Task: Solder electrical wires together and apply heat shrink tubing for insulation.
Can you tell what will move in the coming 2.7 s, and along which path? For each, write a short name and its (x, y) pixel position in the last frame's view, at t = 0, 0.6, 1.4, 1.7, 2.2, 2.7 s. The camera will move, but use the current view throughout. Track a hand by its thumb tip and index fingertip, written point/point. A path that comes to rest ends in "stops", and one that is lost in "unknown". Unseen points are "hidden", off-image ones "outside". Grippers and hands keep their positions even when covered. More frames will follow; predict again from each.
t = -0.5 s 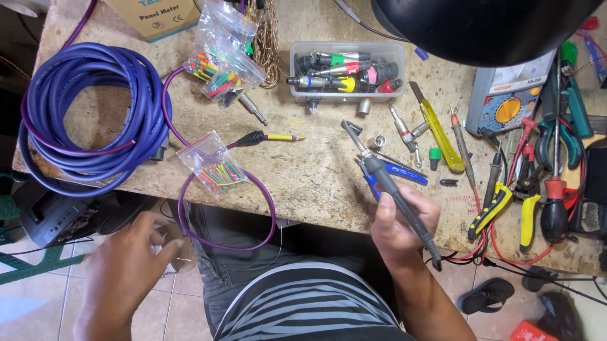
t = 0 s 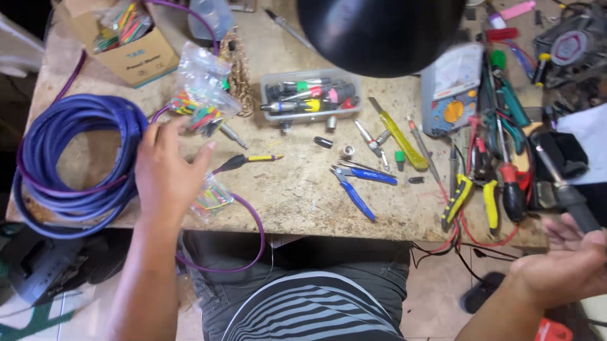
black soldering iron: (572, 199) outside (570, 178) stops
clear bag of short, thick heat shrink tubes: (199, 110) (156, 114) (162, 106) (174, 113) (176, 133) (176, 133)
clear zip bag of long colored heat shrink tubes: (202, 70) (202, 70) (202, 70) (202, 70) (185, 67) (287, 203)
left hand: (210, 146)/(186, 120) (155, 118)/(154, 127) (180, 123)/(140, 82) (194, 111)/(162, 75) (170, 68)/(170, 64) (285, 189)/(288, 184)
right hand: (591, 237)/(577, 229) outside (580, 188)/(578, 183) (556, 220)/(568, 212) (528, 210)/(535, 205) (305, 204)/(311, 177)

